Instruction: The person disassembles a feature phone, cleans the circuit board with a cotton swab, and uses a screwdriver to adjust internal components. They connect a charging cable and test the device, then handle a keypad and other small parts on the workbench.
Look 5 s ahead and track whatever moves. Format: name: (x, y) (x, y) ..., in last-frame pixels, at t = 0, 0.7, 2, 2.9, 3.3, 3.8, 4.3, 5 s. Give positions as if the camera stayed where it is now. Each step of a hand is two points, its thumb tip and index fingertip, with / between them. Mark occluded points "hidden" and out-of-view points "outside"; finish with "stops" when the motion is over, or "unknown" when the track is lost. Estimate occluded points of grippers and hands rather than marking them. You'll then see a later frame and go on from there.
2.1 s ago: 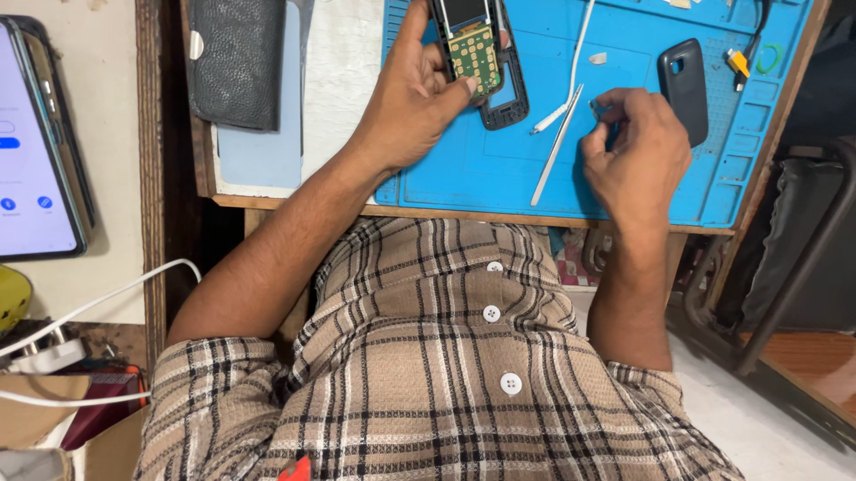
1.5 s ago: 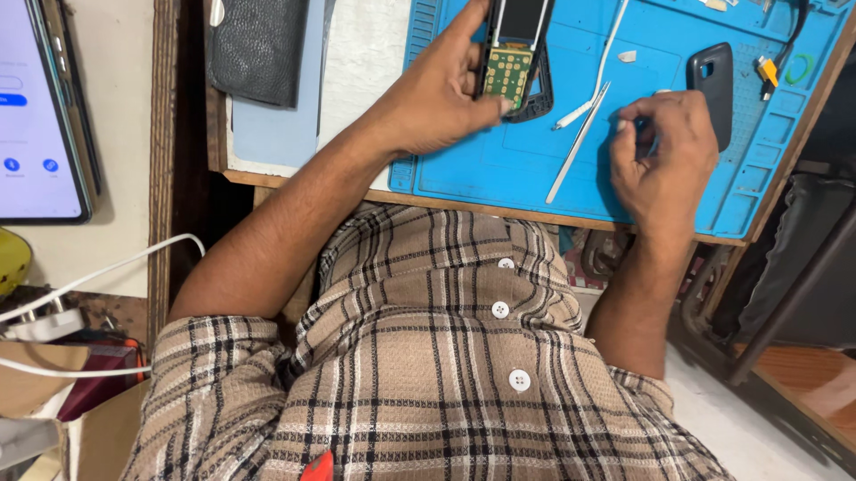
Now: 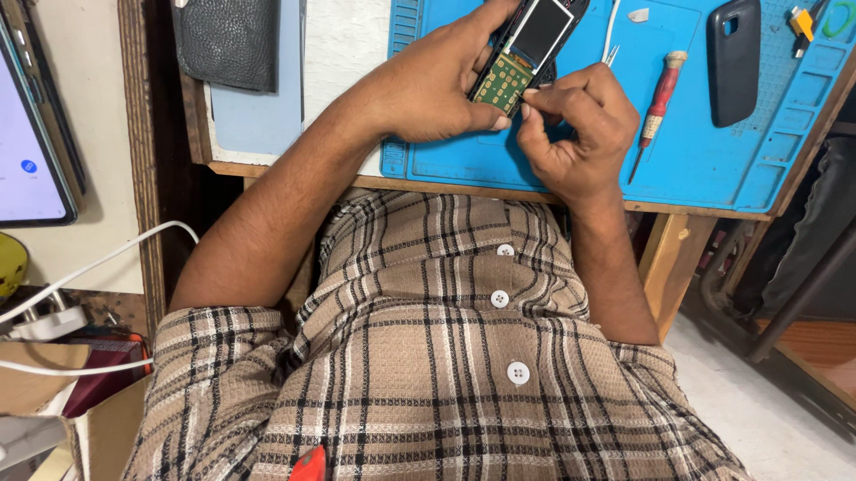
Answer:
left hand: (504, 124)/outside (502, 121)/outside (505, 121)/(536, 17) (506, 124)/(536, 23) (510, 122)/(540, 15) (511, 114)/(530, 6) (512, 113)/(527, 6) (511, 117)/(525, 28)
right hand: (526, 102)/(534, 96) (526, 104)/(534, 95) (526, 105)/(534, 96) (528, 107)/(535, 99) (533, 103)/(536, 95) (570, 88)/(583, 82) (559, 99)/(572, 93) (535, 107)/(543, 97)

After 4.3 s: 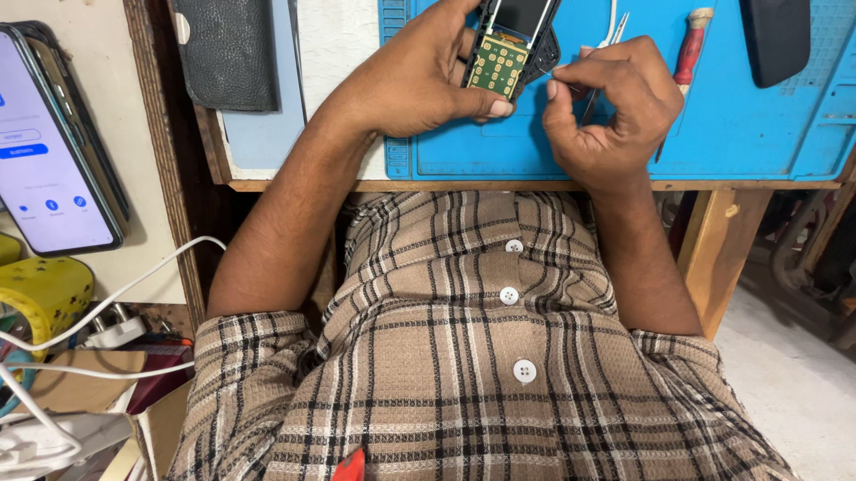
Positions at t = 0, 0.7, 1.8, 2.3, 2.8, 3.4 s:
feature phone with exposed green circuit board: (508, 44) (510, 47) (506, 48) (507, 47) (509, 45) (497, 3)
left hand: (506, 101)/outside (506, 105)/(511, 9) (505, 105)/(510, 25) (505, 103)/(515, 3) (509, 104)/outside (500, 75)/outside
right hand: (553, 81)/(565, 73) (529, 91)/(536, 81) (530, 93)/(532, 79) (562, 65)/(570, 59) (612, 57)/(620, 48) (665, 40)/(685, 20)

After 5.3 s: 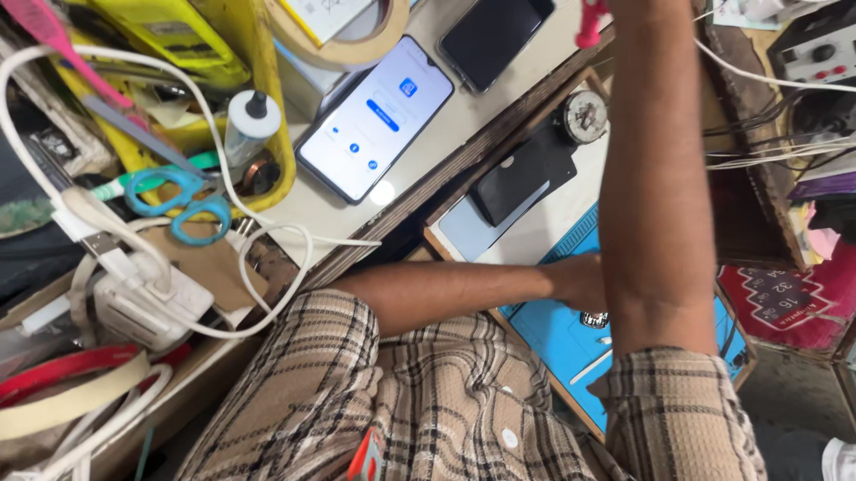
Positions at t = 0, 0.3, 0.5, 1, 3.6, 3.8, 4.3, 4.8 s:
feature phone with exposed green circuit board: hidden hidden (611, 282) (616, 275) (648, 300) (653, 315) (646, 320) (646, 320)
blue and pink toothbrush: hidden hidden hidden outside hidden (689, 384) (714, 431) (713, 436)
left hand: (619, 299)/(618, 292) (619, 299)/(616, 296) (621, 297)/(624, 242) (606, 297)/(612, 253) (629, 319)/(654, 275) (632, 330)/(664, 289) (628, 333)/(662, 301) (629, 334)/(663, 297)

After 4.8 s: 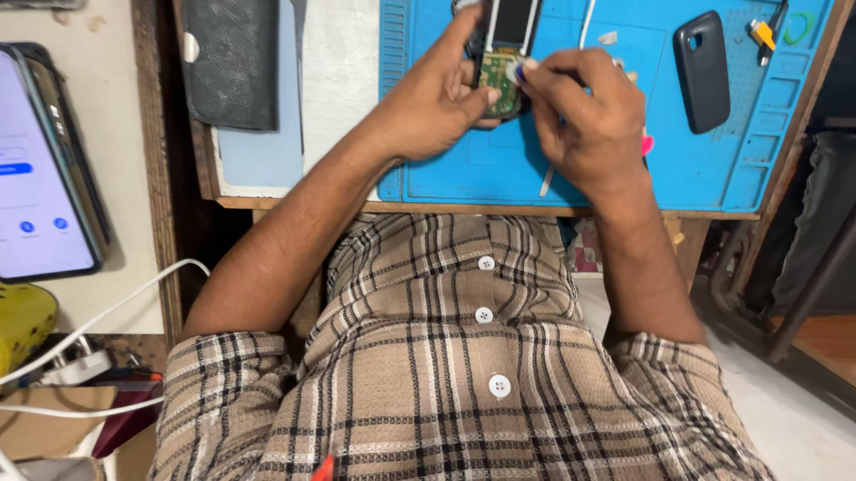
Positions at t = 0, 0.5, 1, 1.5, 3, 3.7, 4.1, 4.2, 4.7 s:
feature phone with exposed green circuit board: (504, 53) (502, 54) (503, 53) (505, 55) (501, 62) (499, 63) (489, 66) (484, 61) (490, 56)
blue and pink toothbrush: (646, 143) (643, 147) (640, 154) (636, 157) (606, 115) (559, 115) (680, 101) (696, 106) (616, 166)
left hand: (497, 91)/(501, 1) (492, 94)/(498, 4) (490, 96)/(497, 2) (492, 97)/(499, 3) (478, 100)/outside (481, 50)/outside (484, 68)/(487, 5) (481, 66)/(487, 3) (480, 69)/outside
right hand: (528, 92)/(524, 81) (530, 99)/(522, 86) (528, 99)/(522, 90) (524, 99)/(523, 90) (576, 88)/(583, 73) (557, 113)/(554, 97) (666, 95)/(657, 70) (694, 96)/(688, 66) (497, 129)/(499, 113)

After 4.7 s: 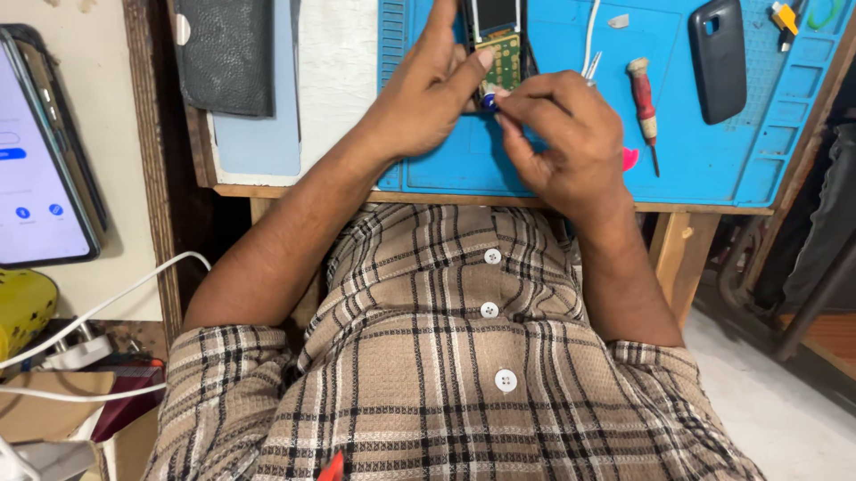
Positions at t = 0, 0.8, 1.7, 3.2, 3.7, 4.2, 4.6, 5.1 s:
feature phone with exposed green circuit board: (498, 43) (489, 54) (421, 43) (416, 33) (467, 41) (487, 40) (483, 41) (479, 39)
blue and pink toothbrush: (629, 158) (654, 122) (701, 121) (663, 106) (689, 117) (700, 120) stops
metal tweezers: (593, 67) (593, 67) (593, 67) (593, 67) (593, 67) (593, 67) (576, 122) (589, 158)
left hand: (487, 57)/outside (485, 60)/outside outside/(446, 54) outside (482, 42)/outside (478, 65)/outside (480, 66)/outside (477, 62)/outside
right hand: (504, 119)/(506, 103) (618, 93)/(621, 81) (707, 117)/(727, 100) (631, 118)/(648, 103) (661, 109)/(679, 97) (638, 123)/(639, 106) (588, 151)/(564, 140) (569, 164)/(592, 154)

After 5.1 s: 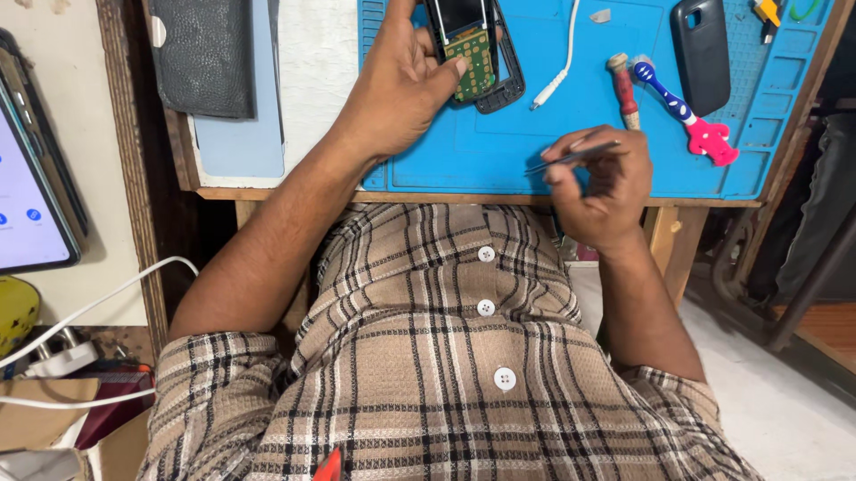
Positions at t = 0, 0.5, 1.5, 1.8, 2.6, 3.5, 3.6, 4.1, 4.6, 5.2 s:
feature phone with exposed green circuit board: (465, 40) (454, 31) outside outside outside outside outside outside outside (453, 17)
metal tweezers: (578, 155) (562, 99) (518, 125) (514, 117) (543, 133) (587, 145) (580, 151) (569, 160) (574, 160) (552, 101)
white charging cable: (571, 37) (570, 37) outside outside outside outside outside outside outside outside
left hand: (464, 63)/outside (450, 30)/(450, 2) outside outside (470, 11)/outside (453, 18)/outside (451, 18)/outside (455, 27)/outside (457, 35)/outside (471, 54)/outside
right hand: (559, 163)/(581, 152) (581, 111)/(565, 87) (478, 55)/(499, 29) (482, 48)/(504, 24) (542, 89)/(553, 55) (562, 130)/(569, 121) (552, 140)/(560, 126) (549, 152)/(555, 133) (553, 145)/(563, 129) (521, 84)/(528, 62)

